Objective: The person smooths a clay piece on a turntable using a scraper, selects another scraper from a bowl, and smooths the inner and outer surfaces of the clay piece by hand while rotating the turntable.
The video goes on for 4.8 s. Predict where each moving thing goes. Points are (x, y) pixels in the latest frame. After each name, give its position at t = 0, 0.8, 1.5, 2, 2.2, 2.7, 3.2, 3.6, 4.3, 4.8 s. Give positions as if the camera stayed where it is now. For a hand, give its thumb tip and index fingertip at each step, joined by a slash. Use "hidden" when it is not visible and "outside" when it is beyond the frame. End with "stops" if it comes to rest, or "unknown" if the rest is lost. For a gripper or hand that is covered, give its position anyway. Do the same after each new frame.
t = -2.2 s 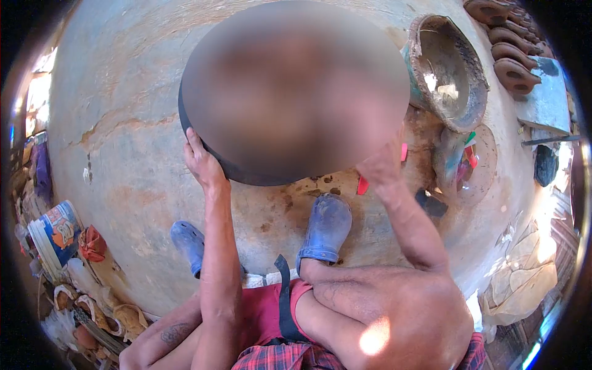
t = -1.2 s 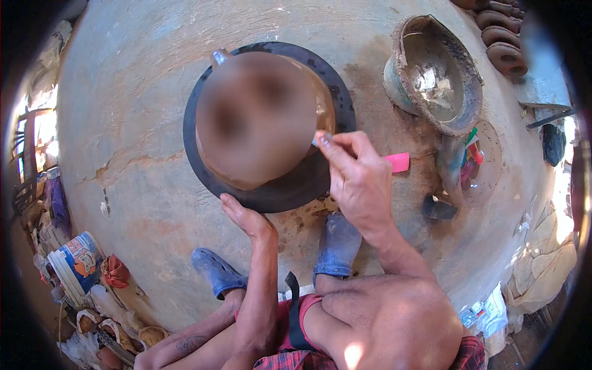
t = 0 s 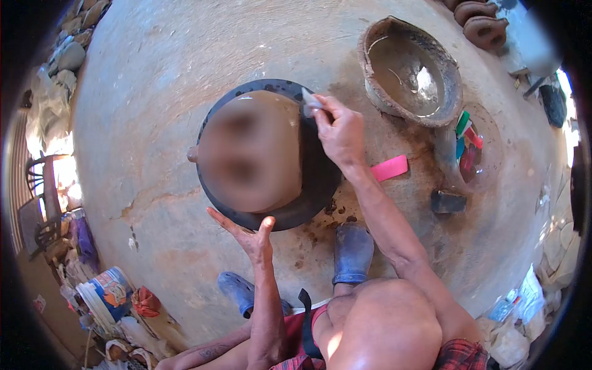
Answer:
brown clay vessel with two holes: (250, 151) (250, 151) (250, 151) (251, 156) (254, 156) (256, 155) (263, 160) (267, 151) (273, 153) (276, 151)
round black turntable: (270, 154) (272, 155) (267, 151) (261, 165) (263, 164) (258, 168) (265, 159) (271, 153) (268, 157) (267, 156)
small pale plastic scraper: (310, 99) (319, 114) hidden hidden hidden hidden (330, 131) (289, 90) (289, 116) (264, 100)
left hand: (273, 216)/(208, 207) (277, 208)/(217, 194) (282, 210)/(217, 199) (291, 208)/(221, 202) (296, 206)/(226, 205) (304, 209)/(239, 216) (319, 233)/(307, 231) (220, 207)/(226, 199) (220, 203)/(225, 194) (218, 203)/(222, 195)
right hand: (316, 109)/(314, 99) (327, 122)/(324, 113) (315, 165)/(306, 156) (314, 109)/(309, 100) (313, 148)/(307, 141) (320, 153)/(313, 145) (339, 137)/(339, 125) (297, 89)/(289, 78) (302, 123)/(284, 123) (290, 105)/(262, 92)

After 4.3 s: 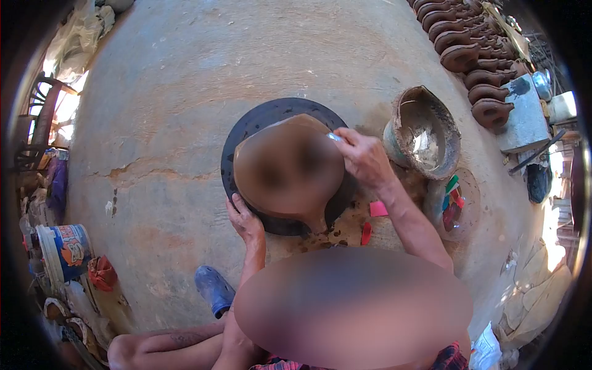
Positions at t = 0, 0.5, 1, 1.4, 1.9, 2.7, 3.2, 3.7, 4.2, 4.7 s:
brown clay vessel with two holes: (290, 167) (293, 166) (289, 171) (291, 170) (292, 169) (300, 166) (306, 163) (308, 163) (304, 162) (296, 154)
small pale plastic scraper: (334, 138) (323, 118) (317, 140) (330, 166) (309, 129) (326, 150) (307, 132) (307, 133) (293, 139) (286, 174)
left hand: (234, 194)/(236, 189) (233, 193)/(234, 189) (229, 183)/(229, 182) (237, 199)/(237, 195) (237, 199)/(236, 196) (283, 227)/(277, 229) (239, 206)/(239, 205) (224, 163)/(235, 169) (248, 210)/(255, 211) (236, 213)/(247, 209)
right hand: (342, 147)/(328, 142) (340, 129)/(327, 111) (330, 153)/(314, 145) (336, 179)/(328, 167) (326, 136)/(309, 127) (335, 162)/(325, 153) (320, 135)/(317, 133) (321, 141)/(303, 132) (304, 141)/(306, 139) (294, 184)/(297, 179)

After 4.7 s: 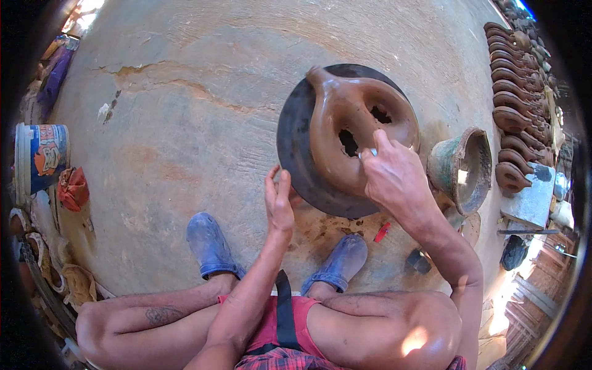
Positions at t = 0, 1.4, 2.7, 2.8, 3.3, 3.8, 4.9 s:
brown clay vessel with two holes: (363, 131) (361, 139) (358, 132) (355, 132) (355, 148) (360, 144) (366, 142)
small pale plastic scraper: (367, 154) (379, 124) (379, 155) (383, 160) (401, 157) (399, 158) (403, 123)
left hand: (281, 169)/(286, 166) (331, 216)/(337, 212) (296, 173)/(297, 167) (304, 188)/(302, 180) (305, 205)/(312, 193) (284, 167)/(292, 161) (285, 153)/(283, 149)
right hand: (373, 168)/(375, 164) (394, 137)/(388, 130) (390, 173)/(376, 153) (392, 179)/(384, 158) (404, 173)/(400, 154) (407, 172)/(405, 164) (421, 136)/(412, 123)

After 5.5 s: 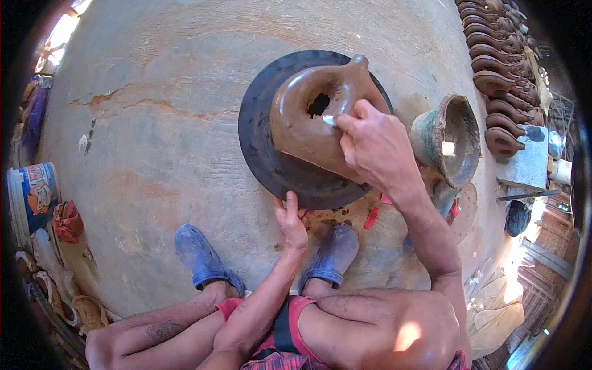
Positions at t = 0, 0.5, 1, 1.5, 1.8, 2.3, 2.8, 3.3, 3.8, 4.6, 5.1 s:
brown clay vessel with two holes: (328, 118) (328, 119) (331, 120) (328, 125) (332, 126) (332, 129) (325, 129) (320, 129) (314, 125) (314, 123) (318, 122)
small pale plastic scraper: (329, 120) (358, 88) (344, 133) (349, 113) (336, 153) (322, 181) (296, 143) (295, 171) (277, 144) (289, 93) (337, 118)
left hand: (290, 191)/(288, 183) (281, 186)/(272, 181) (265, 175)/(260, 169) (289, 193)/(271, 185) (271, 181)/(257, 168) (238, 115)/(225, 111) (239, 150)/(244, 144) (242, 151)/(253, 142) (252, 74)/(250, 82) (254, 143)/(240, 133) (251, 104)/(247, 93)
right hand: (347, 131)/(347, 129) (369, 96)/(366, 82) (368, 139)/(354, 130) (366, 129)/(356, 112) (356, 163)/(343, 150) (338, 191)/(324, 184) (320, 151)/(304, 135) (312, 181)/(292, 173) (297, 148)/(280, 144) (313, 95)/(291, 87) (362, 112)/(333, 111)

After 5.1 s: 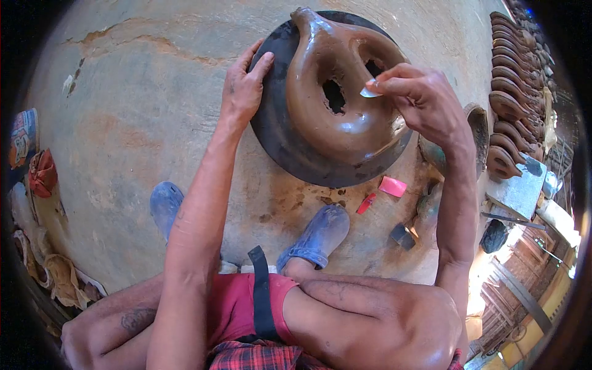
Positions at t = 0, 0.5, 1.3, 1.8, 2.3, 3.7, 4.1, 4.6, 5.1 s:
brown clay vessel with two holes: (346, 90) (349, 91) (357, 89) (363, 91) (363, 91) (370, 90) (370, 92) (412, 80) (382, 113)
small pale plastic scraper: (369, 92) (369, 79) (409, 74) (452, 96) (420, 132) hidden hidden hidden (424, 233)
left hand: (269, 53)/(264, 42) (282, 36)/(280, 26) (304, 22)/(303, 18) (305, 22)/(302, 19) (297, 24)/(294, 21) (326, 58)/(280, 52) (332, 69)/(300, 49) (351, 66)/(324, 3) (305, 93)/(306, 34)
right hand: (397, 93)/(368, 82) (390, 89)/(372, 76) (412, 83)/(393, 72) (442, 96)/(436, 76) (417, 154)/(412, 135) (414, 90)/(411, 90) (412, 104)/(412, 100) (426, 129)/(455, 114) (392, 161)/(438, 148)

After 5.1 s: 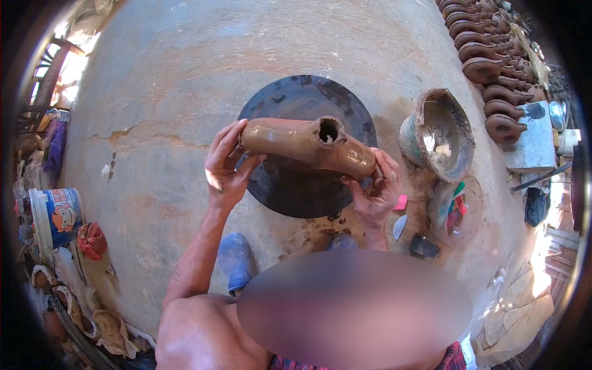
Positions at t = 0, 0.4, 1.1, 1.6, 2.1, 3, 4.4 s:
brown clay vessel with two holes: (310, 146) (299, 142) (309, 113) (311, 113) (324, 164) (325, 185) (328, 185)
left hand: (259, 155)/(241, 119) (260, 125)/(240, 87) (268, 158)/(240, 117) (257, 135)/(244, 105) (279, 179)/(277, 166) (289, 202)/(285, 194) (292, 228)/(304, 226)
right hand: (343, 178)/(377, 150) (322, 238)/(349, 190) (355, 125)/(368, 90) (355, 127)/(373, 98) (370, 153)/(377, 150) (361, 160)/(366, 168) (401, 228)/(406, 224)

